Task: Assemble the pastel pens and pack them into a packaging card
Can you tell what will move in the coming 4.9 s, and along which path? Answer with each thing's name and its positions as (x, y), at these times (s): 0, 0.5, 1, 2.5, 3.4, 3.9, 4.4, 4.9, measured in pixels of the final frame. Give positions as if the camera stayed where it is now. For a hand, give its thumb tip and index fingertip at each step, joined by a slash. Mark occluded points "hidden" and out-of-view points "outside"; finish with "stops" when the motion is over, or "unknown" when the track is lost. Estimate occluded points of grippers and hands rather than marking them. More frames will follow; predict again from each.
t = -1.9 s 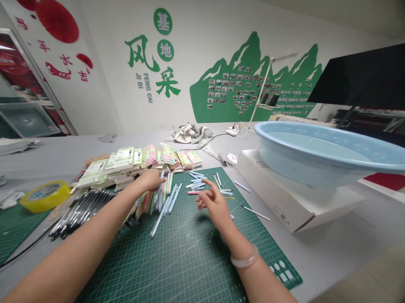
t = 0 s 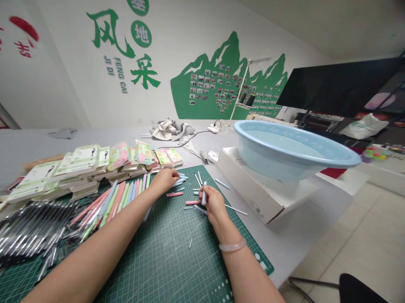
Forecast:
light blue pen barrel: (204, 194) (212, 188) (215, 191) (215, 191) (217, 190) (218, 187) (217, 187) (212, 188)
left hand: (180, 180)/(181, 181) (192, 189)/(193, 177) (181, 191)/(183, 180) (190, 181)/(190, 185) (188, 195)/(189, 192) (197, 181)/(195, 183) stops
right hand: (203, 185)/(202, 191) (209, 182)/(206, 187) (213, 182)/(211, 186) (211, 182)/(209, 186) (208, 186)/(209, 186) (204, 183)/(205, 184) (203, 185)/(203, 186) (200, 186)/(198, 187)

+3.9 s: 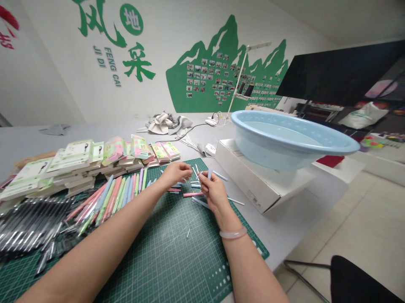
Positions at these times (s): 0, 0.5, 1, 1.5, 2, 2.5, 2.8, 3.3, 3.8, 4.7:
light blue pen barrel: (209, 176) (207, 178) (204, 178) (203, 178) (193, 183) (186, 189) (185, 190) (179, 192) (182, 190) (203, 178)
left hand: (193, 173)/(192, 175) (193, 176)/(191, 176) (191, 176)/(192, 174) (190, 178)/(192, 177) (184, 190)/(187, 189) (174, 181)/(178, 174) (172, 178)/(175, 173) (176, 179)/(178, 175) (176, 169)/(184, 170) (195, 160)/(192, 163)
right hand: (200, 175)/(201, 176) (199, 177)/(199, 178) (196, 178)/(194, 179) (193, 180)/(193, 179) (184, 184)/(187, 186) (185, 183)/(179, 185) (182, 186)/(178, 185) (178, 189)/(175, 186) (181, 186)/(178, 181) (203, 173)/(201, 169)

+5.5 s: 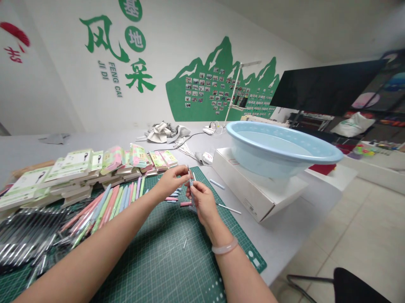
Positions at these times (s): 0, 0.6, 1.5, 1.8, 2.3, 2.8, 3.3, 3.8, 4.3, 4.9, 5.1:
light blue pen barrel: (192, 188) (192, 190) (209, 184) (207, 187) (199, 193) (192, 194) (193, 194) (194, 194) (195, 194) (191, 192) (190, 192)
thin white pen refill: (190, 175) (190, 179) (209, 172) (207, 174) (196, 179) (188, 180) (190, 181) (191, 179) (192, 178) (187, 179) (187, 179)
light blue pen cap: hidden hidden hidden hidden hidden hidden hidden hidden hidden (174, 163) (181, 169)
right hand: (191, 187)/(188, 185) (191, 185)/(188, 186) (209, 176)/(205, 177) (207, 178)/(203, 178) (197, 182)/(193, 184) (191, 186)/(186, 189) (191, 186)/(187, 188) (194, 184)/(189, 184) (194, 184)/(189, 183) (190, 187)/(186, 187) (190, 187)/(185, 188)

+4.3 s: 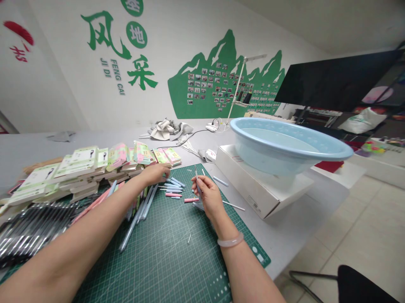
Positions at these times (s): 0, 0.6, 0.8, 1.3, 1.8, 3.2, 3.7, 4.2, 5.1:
light blue pen barrel: (199, 190) (195, 189) (194, 188) (193, 187) (186, 193) (181, 186) (171, 181) (135, 192) (143, 186)
light blue pen cap: hidden (178, 160) (185, 166) (187, 171) (184, 172) (178, 173) (161, 173) (125, 180) hidden
right hand: (198, 180)/(193, 180) (194, 183)/(190, 184) (194, 183)/(189, 184) (191, 186)/(193, 182) (187, 187)/(182, 190) (185, 189)/(180, 197) (185, 191)/(180, 185) (195, 184)/(194, 182) (213, 179)/(212, 177)

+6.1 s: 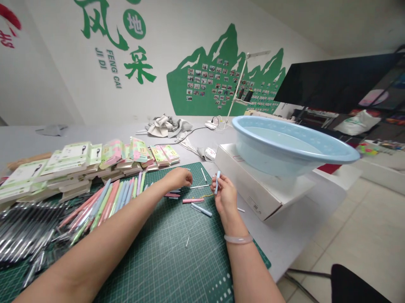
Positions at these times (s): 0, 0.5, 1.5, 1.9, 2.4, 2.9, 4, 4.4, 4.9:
light blue pen barrel: (217, 183) (222, 184) (223, 179) (226, 179) (223, 180) (225, 179) (174, 203) (189, 193) (192, 192)
left hand: (190, 185)/(191, 184) (201, 190)/(202, 189) (183, 172)/(187, 173) (172, 187)/(174, 188) (171, 197)/(171, 198) (163, 188)/(166, 188) (158, 194)/(160, 193) (172, 201)/(174, 202) (171, 195)/(173, 195)
right hand: (218, 178)/(219, 176) (222, 179)/(221, 175) (219, 178)/(219, 179) (221, 179)/(220, 179) (219, 179)/(219, 179) (220, 179)/(220, 179) (165, 208)/(164, 207) (178, 195)/(180, 197) (181, 195)/(184, 196)

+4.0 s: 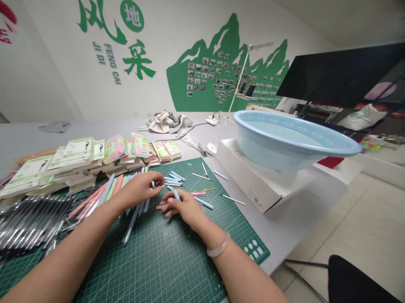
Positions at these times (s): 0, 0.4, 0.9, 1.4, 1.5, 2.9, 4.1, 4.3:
light blue pen barrel: (177, 195) (192, 186) (194, 185) (198, 183) (197, 183) (184, 194) (179, 198) (192, 186)
left hand: (161, 187)/(163, 187) (175, 194)/(177, 194) (174, 188)/(176, 188) (174, 189)/(175, 187) (174, 190)/(176, 187) (173, 189)/(174, 187) (175, 185)/(179, 184) (166, 165)/(169, 163)
right hand: (168, 200)/(167, 200) (181, 188)/(183, 190) (184, 188)/(186, 189) (187, 184)/(188, 186) (186, 185)/(187, 187) (176, 192)/(176, 191) (175, 193)/(177, 187) (189, 183)/(190, 179)

